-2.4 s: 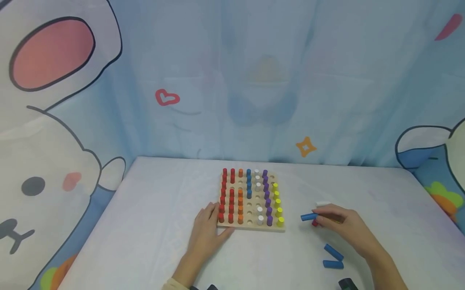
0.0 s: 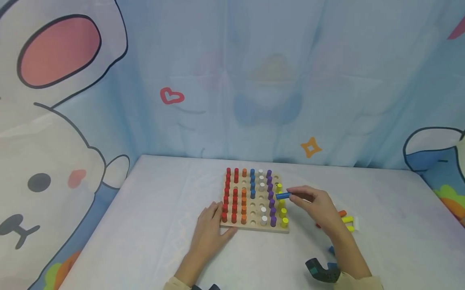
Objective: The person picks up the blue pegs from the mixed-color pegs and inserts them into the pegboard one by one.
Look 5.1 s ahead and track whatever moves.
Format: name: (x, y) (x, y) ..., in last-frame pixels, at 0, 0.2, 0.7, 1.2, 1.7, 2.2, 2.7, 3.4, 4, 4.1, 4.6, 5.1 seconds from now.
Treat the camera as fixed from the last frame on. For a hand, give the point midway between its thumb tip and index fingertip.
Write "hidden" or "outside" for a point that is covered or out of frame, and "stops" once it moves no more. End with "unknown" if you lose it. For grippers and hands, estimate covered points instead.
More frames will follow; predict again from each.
blue peg: (283, 196) (283, 197) (273, 199) (261, 202) (255, 203) stops
right hand: (299, 190) (299, 192) (290, 195) (277, 199) (269, 200) (267, 201) (265, 199) (262, 201) (260, 202) (261, 201) (262, 197) (268, 194)

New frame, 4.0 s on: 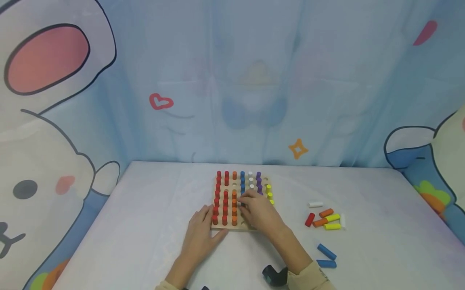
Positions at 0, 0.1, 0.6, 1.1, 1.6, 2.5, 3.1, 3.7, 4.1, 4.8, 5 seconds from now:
right hand: (250, 202) (251, 202) (252, 198) (257, 195) (267, 194) (290, 195) (309, 198) (331, 214) (336, 232) (339, 245) (338, 247)

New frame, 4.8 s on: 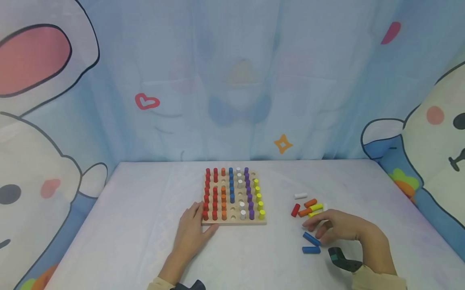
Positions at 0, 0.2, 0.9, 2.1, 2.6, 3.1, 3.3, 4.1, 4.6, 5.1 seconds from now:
blue peg: (312, 239) (312, 239) (304, 232) (280, 222) (277, 215) (276, 214) (275, 214) (273, 203) (265, 200) (250, 206)
right hand: (322, 232) (321, 233) (312, 231) (289, 222) (284, 214) (284, 208) (285, 207) (284, 203) (276, 201) (262, 206)

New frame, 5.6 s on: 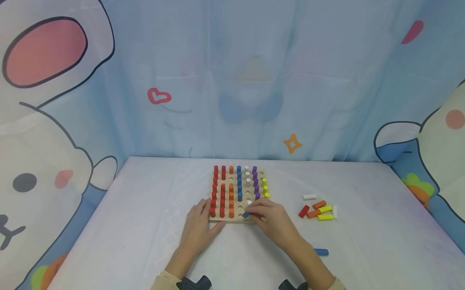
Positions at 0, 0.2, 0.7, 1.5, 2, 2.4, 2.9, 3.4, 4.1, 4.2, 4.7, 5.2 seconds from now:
blue peg: (248, 214) (245, 214) (242, 212) (241, 208) (240, 208) stops
right hand: (260, 213) (258, 213) (254, 211) (251, 207) (250, 207) (249, 206) (249, 205) (250, 205) (254, 202) (256, 202) (265, 200) (283, 193)

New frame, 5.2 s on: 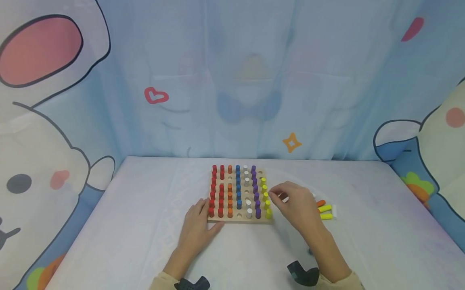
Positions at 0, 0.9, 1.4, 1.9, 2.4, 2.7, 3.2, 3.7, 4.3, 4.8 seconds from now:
blue peg: (310, 251) (310, 251) (310, 251) (310, 251) (310, 251) (320, 251) hidden hidden (302, 230) (297, 218)
right hand: (282, 192) (303, 209) (309, 223) (320, 234) (325, 241) (330, 244) (328, 249) (322, 243) (310, 232) (304, 218)

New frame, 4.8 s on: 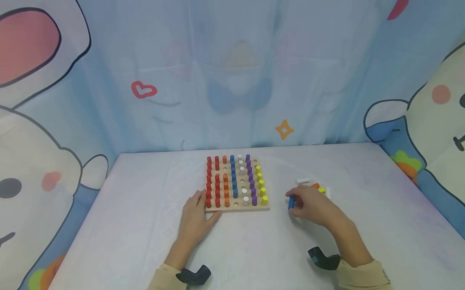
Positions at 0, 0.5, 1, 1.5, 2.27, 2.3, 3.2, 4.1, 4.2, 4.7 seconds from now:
blue peg: (291, 203) (282, 196) (274, 194) (264, 195) (256, 199) (256, 199) (240, 202) (236, 203) (236, 203) hidden
right hand: (299, 203) (290, 196) (282, 195) (273, 195) (267, 198) (267, 197) (254, 202) (246, 205) (246, 205) unknown

